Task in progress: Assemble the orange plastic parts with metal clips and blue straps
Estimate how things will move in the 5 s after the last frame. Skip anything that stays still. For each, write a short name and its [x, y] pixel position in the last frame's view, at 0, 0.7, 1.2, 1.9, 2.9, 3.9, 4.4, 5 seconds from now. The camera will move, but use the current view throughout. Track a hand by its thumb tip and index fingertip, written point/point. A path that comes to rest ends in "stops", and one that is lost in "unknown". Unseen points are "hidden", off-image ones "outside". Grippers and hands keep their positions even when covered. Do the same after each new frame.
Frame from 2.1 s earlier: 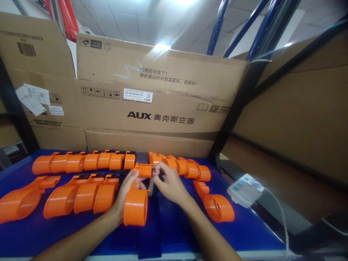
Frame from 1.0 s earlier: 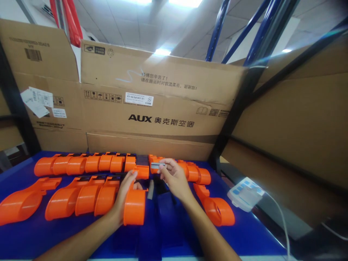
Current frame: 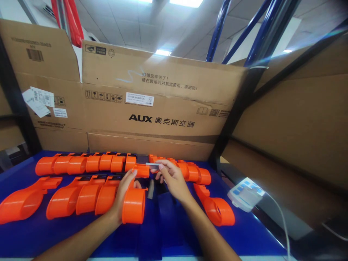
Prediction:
orange plastic tape dispenser body: [134, 199] [138, 205] [132, 195] [137, 203] [142, 204] stops
silver metal blade: [152, 165] [148, 168] [135, 161] [142, 165] hidden hidden hidden hidden
left hand: [137, 171]/[137, 179] [143, 175]/[145, 176] [132, 169]/[129, 175] [138, 174]/[138, 175] [142, 176]/[142, 173] [143, 180]/[140, 175] stops
right hand: [159, 165]/[156, 164] [155, 168]/[154, 172] [146, 187]/[141, 177] [144, 189]/[138, 184] [153, 174]/[153, 169] [170, 182]/[173, 185] unknown

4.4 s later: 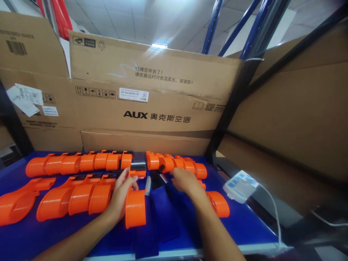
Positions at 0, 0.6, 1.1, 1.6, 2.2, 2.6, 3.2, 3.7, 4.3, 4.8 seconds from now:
orange plastic tape dispenser body: [136, 202] [136, 201] [140, 204] [139, 204] [140, 205] [140, 204] [138, 210] [140, 209] [135, 209] [134, 209]
small blue plastic cap: hidden hidden [162, 167] [151, 173] [149, 176] [146, 177] [149, 174] [143, 174] [131, 172] [129, 171]
left hand: [137, 176]/[134, 174] [138, 177]/[135, 172] [141, 174]/[141, 172] [141, 174]/[140, 172] [142, 175]/[141, 170] [141, 175]/[140, 171] [144, 176]/[142, 164] [145, 176]/[146, 168] [130, 172]/[140, 167] [128, 170]/[139, 166]

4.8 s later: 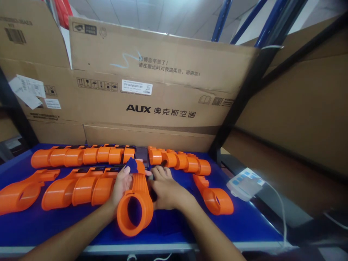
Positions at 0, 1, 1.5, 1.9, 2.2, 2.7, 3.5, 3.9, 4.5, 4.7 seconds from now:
orange plastic tape dispenser body: [136, 202] hidden hidden [138, 193] [141, 193] [151, 184] [151, 182] [151, 182] [138, 170] [137, 170]
translucent blue plastic strap: hidden hidden [152, 174] [151, 174] [150, 162] [154, 164] [153, 168] [154, 167] [151, 171] [151, 171]
right hand: [147, 208]/[149, 187] [154, 167]/[156, 171] [156, 157]/[157, 164] [152, 162]/[150, 167] [152, 163]/[153, 160] [152, 167]/[152, 158] [149, 173]/[148, 164] [149, 172]/[149, 159] [146, 180]/[148, 157] [145, 181]/[147, 158]

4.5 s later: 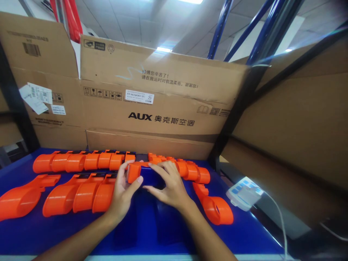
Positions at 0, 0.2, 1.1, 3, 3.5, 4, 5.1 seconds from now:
orange plastic tape dispenser body: [139, 176] [139, 177] [138, 176] [33, 198] [37, 198] stops
orange plastic tape dispenser body: [22, 199] [22, 199] [22, 199] hidden hidden [80, 183] hidden
left hand: [141, 175]/[132, 160] [141, 174]/[132, 162] [141, 172]/[132, 162] [43, 201]/[48, 176] unknown
right hand: [146, 187]/[149, 163] [146, 188]/[148, 164] [144, 188]/[147, 165] [173, 172]/[155, 179] [169, 171]/[154, 179] [151, 174]/[144, 171] [151, 171]/[146, 169]

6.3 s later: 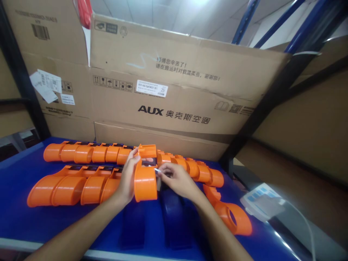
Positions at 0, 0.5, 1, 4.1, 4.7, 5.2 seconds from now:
orange plastic tape dispenser body: [145, 176] [151, 184] [151, 186] [140, 183] [139, 180] [140, 184]
silver metal blade: [158, 171] [171, 154] [169, 155] [149, 152] [145, 150] [149, 152]
left hand: [141, 154]/[142, 148] [147, 159]/[146, 150] [148, 160]/[147, 152] [141, 156]/[144, 159] [137, 155]/[140, 156] [140, 157]/[143, 156]
right hand: [158, 171]/[158, 173] [175, 154]/[175, 155] [175, 155]/[175, 155] [154, 188]/[152, 183] [161, 176]/[160, 173] [176, 179]/[180, 182]

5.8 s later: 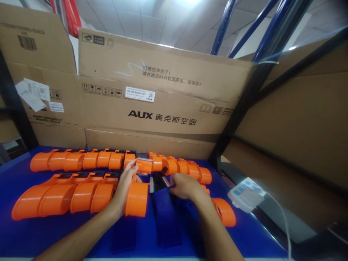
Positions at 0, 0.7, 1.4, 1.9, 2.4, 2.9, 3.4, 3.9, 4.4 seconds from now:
orange plastic tape dispenser body: [138, 192] [142, 195] [145, 199] stops
black clip: hidden [160, 165] [149, 166] [145, 164] stops
left hand: [137, 165]/[138, 160] [142, 167]/[137, 159] [148, 172]/[144, 162] [145, 170]/[142, 164] [145, 171]/[141, 164] [145, 171]/[143, 164] [147, 174]/[144, 164] [147, 170]/[144, 163] [145, 169]/[142, 163]
right hand: [173, 189]/[172, 186] [162, 168]/[160, 159] [155, 171]/[150, 166] [170, 161]/[165, 159] unknown

